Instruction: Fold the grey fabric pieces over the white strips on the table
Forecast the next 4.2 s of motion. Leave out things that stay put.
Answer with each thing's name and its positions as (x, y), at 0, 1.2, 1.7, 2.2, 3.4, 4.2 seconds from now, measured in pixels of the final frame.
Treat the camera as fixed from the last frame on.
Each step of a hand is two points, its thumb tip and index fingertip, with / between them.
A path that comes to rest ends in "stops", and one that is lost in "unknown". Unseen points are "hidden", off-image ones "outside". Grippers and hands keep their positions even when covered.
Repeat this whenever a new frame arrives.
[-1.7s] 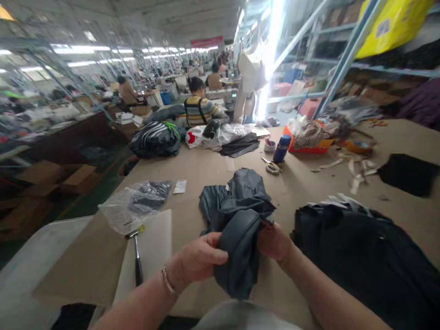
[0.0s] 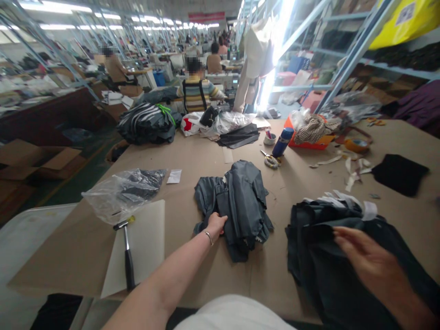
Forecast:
grey fabric piece with white strip: (244, 209) (245, 217) (230, 221) (238, 235) (241, 250) (253, 203)
left hand: (227, 217)/(223, 217) (229, 218)/(226, 218) (231, 217)/(224, 224) (236, 219)/(233, 213) (216, 195)/(216, 196) (214, 190)/(213, 185)
right hand: (320, 240)/(316, 233) (254, 209)/(248, 209) (241, 215)/(242, 200) (237, 223)/(234, 213) (248, 223)/(244, 222) unknown

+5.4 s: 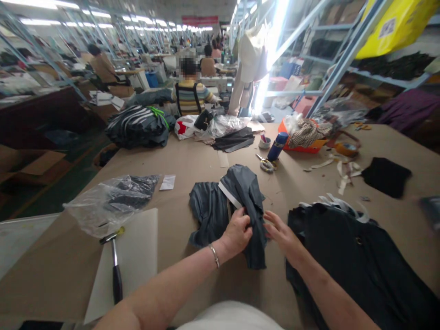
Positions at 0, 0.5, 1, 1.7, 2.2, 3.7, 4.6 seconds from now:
grey fabric piece with white strip: (250, 218) (248, 236) (242, 240) (237, 242) (228, 228) (230, 257) (231, 256)
left hand: (249, 228)/(248, 229) (238, 226)/(235, 223) (233, 224)/(230, 217) (227, 228)/(227, 220) (214, 216)/(218, 217) (236, 246)/(231, 243) (235, 247)/(235, 241)
right hand: (270, 223)/(268, 215) (253, 212)/(248, 213) (257, 210)/(253, 209) (252, 214)/(245, 214) (257, 224)/(252, 219) (232, 239)/(226, 228) (236, 244)/(227, 236)

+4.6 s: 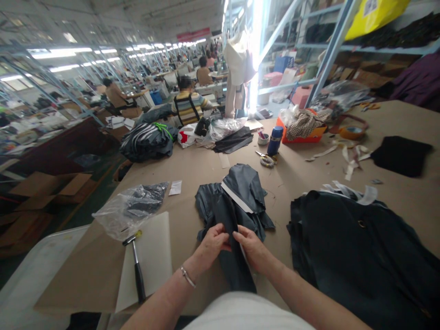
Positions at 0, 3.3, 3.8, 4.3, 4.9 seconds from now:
grey fabric piece with white strip: (230, 246) (353, 219) (322, 202) (361, 278) (361, 278)
left hand: (233, 237)/(234, 232) (303, 229)/(302, 234) (258, 185)/(253, 190) (237, 208)/(236, 209) (226, 214)/(225, 215)

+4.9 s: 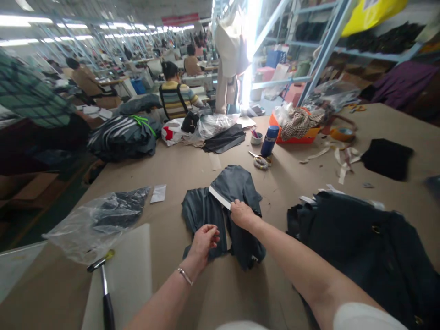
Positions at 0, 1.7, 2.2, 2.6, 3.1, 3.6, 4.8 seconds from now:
grey fabric piece with white strip: (237, 204) hidden outside hidden outside (262, 245) (363, 278)

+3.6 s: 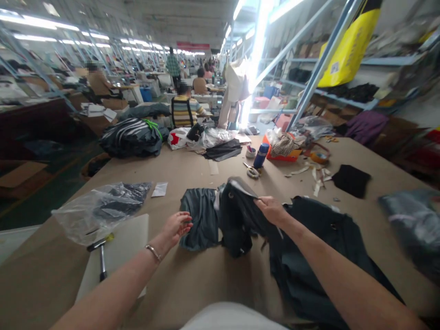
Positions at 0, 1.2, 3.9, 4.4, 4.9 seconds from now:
grey fabric piece with white strip: (251, 213) (312, 238) (318, 247) stops
grey fabric piece with white strip: (201, 218) (201, 218) (197, 241) (191, 243) (192, 249)
left hand: (190, 216)/(188, 211) (278, 240)/(282, 251) (186, 276)/(190, 276) (200, 246)/(200, 241) (197, 226)/(197, 234)
right hand: (257, 199)/(259, 206) (328, 209)/(317, 214) (219, 240)/(217, 235) (202, 240)/(199, 234) (199, 243)/(198, 231)

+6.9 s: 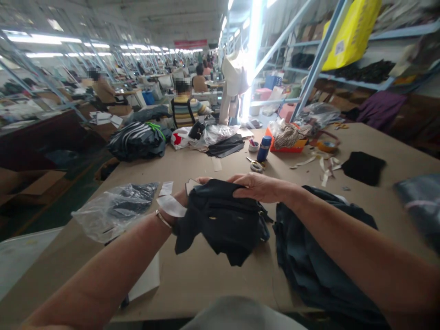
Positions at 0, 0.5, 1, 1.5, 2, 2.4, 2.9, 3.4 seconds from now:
grey fabric piece with white strip: (220, 218) (277, 233) (336, 247) stops
grey fabric piece with white strip: (243, 212) (243, 212) (242, 211) (232, 219) (209, 242) (206, 241) (206, 236) (207, 235)

